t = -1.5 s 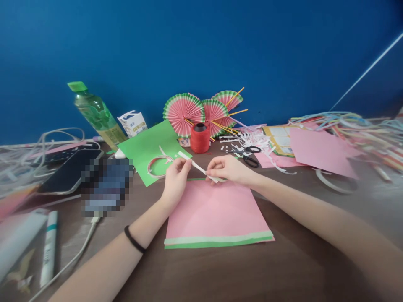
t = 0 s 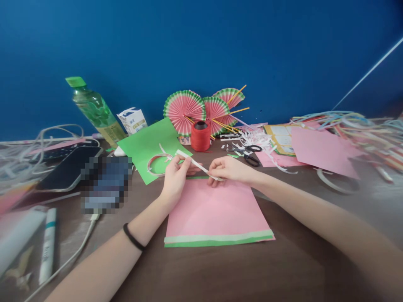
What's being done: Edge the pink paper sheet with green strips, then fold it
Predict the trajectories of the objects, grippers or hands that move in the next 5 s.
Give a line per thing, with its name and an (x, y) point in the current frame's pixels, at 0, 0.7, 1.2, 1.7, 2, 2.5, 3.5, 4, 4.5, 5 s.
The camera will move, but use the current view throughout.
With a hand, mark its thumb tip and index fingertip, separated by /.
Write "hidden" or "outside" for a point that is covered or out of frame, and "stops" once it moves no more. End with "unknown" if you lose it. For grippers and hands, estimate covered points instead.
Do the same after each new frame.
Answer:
pink paper sheet with green edges: (215, 211) (215, 211) (215, 211) (215, 211) (215, 211) (215, 211) (214, 213) (216, 213) (218, 214) (223, 200)
left hand: (192, 157)/(190, 162) (190, 157)/(188, 161) (190, 157)/(187, 162) (188, 156)/(186, 161) (189, 156)/(186, 159) (186, 154)/(183, 159) (187, 152)/(184, 156) (184, 151)/(180, 156) (175, 154)/(174, 156) (156, 143)/(155, 140)
right hand: (208, 175)/(211, 176) (208, 173)/(211, 175) (207, 174)/(211, 175) (206, 173)/(211, 175) (208, 174)/(211, 176) (210, 174)/(211, 174) (210, 169)/(214, 171) (209, 167)/(213, 170) (211, 173)/(214, 175) (214, 167)/(216, 170)

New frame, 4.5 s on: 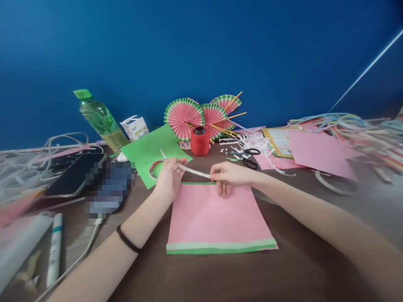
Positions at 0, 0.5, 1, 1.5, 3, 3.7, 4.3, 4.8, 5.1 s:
pink paper sheet with green edges: (218, 216) (223, 203) (221, 195) stops
thin roll of double-sided tape: (161, 169) (161, 169) (163, 162) (185, 156) (198, 162) (199, 165) (199, 164) (197, 165) (195, 163)
left hand: (176, 159)/(175, 161) (157, 149)/(157, 146) (168, 170)/(166, 168) (187, 162)/(187, 160) (193, 177)/(201, 177) (204, 178)/(205, 181) (202, 172)/(205, 175) (196, 166)/(202, 167) (193, 164)/(198, 172)
right hand: (210, 177)/(213, 179) (213, 171)/(216, 174) (214, 173)/(211, 173) (216, 157)/(208, 157) (211, 168)/(201, 150) (210, 163)/(202, 155) (211, 161)/(212, 156) (212, 158)/(218, 160) (210, 160)/(217, 162)

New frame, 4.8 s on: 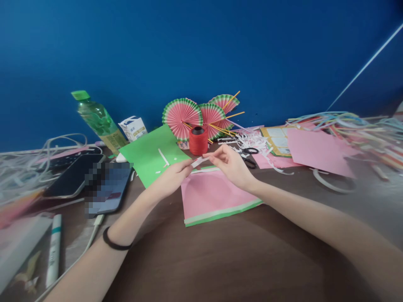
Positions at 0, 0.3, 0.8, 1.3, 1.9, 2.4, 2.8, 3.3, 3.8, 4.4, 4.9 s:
pale green paper strip: (203, 170) (203, 170) (203, 170) (203, 170) (198, 172) (201, 161) (200, 181) (194, 193) (205, 206) (203, 197) (201, 167)
thin roll of double-sided tape: (195, 164) (193, 163) (191, 162) (181, 157) (160, 165) (166, 167) stops
short piece of white tape: hidden hidden hidden (203, 159) (199, 175) (213, 150) (212, 146) (208, 162) (211, 168) (210, 159) (208, 169)
left hand: (194, 166)/(200, 167) (191, 164)/(196, 171) (189, 164)/(192, 172) (180, 157)/(183, 164) (184, 167)/(186, 168) (196, 173)/(193, 173) (209, 184)/(208, 180) (207, 183)/(213, 179) (208, 186)/(217, 178) (206, 180)/(209, 177) (186, 161)/(190, 161)
right hand: (210, 158)/(216, 159) (208, 160)/(215, 162) (209, 163)/(215, 165) (213, 156)/(218, 156) (213, 175)/(212, 167) (221, 154)/(227, 149) (217, 157)/(224, 147) (215, 160)/(222, 157) (217, 164)/(221, 163) (218, 155)/(221, 156) (212, 162)/(217, 161)

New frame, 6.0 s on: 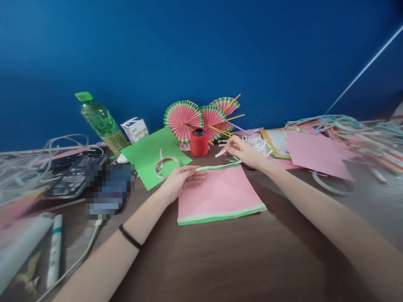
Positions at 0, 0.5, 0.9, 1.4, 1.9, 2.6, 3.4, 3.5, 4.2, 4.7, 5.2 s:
pale green paper strip: (213, 167) (220, 163) (229, 160) (230, 160) (231, 160) (230, 160) (231, 161) (231, 160) (232, 161) (232, 161) (204, 170)
short piece of white tape: (220, 154) (198, 176) (199, 173) (200, 170) stops
right hand: (225, 147)/(229, 147) (204, 171)/(209, 172) (207, 168)/(212, 170) (208, 166)/(212, 168) (207, 165)/(210, 167) (208, 166)/(214, 168) (208, 167)/(214, 168) stops

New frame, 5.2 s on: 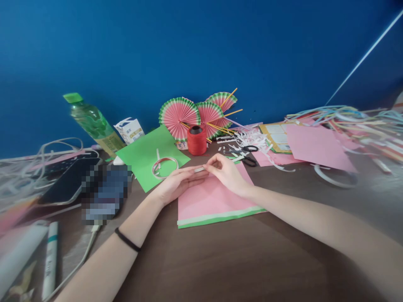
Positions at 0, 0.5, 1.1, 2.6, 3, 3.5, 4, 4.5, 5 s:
left hand: (195, 172)/(205, 167) (191, 169)/(202, 167) (194, 170)/(202, 166) (192, 168)/(193, 167) (199, 175)/(199, 179) stops
right hand: (205, 166)/(209, 167) (212, 162)/(209, 162) (208, 165)/(205, 166) (206, 170)/(206, 172) (205, 174)/(204, 177) stops

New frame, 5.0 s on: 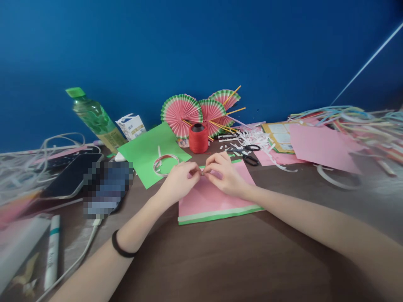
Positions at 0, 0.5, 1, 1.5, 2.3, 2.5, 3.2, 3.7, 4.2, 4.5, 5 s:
short piece of white tape: (201, 169) (198, 164) (199, 165) (199, 168) (201, 170) (200, 169) (201, 168) (196, 167) (197, 169) (199, 170) (204, 160)
left hand: (197, 174)/(198, 178) (167, 162)/(167, 166) (151, 159)/(149, 165) (192, 167)/(197, 163) (198, 179)/(197, 178) (198, 179)/(198, 179) (199, 173)/(198, 175) (188, 166)/(186, 169) (189, 167)/(189, 165) (196, 173)/(197, 177) (197, 173)/(203, 177)

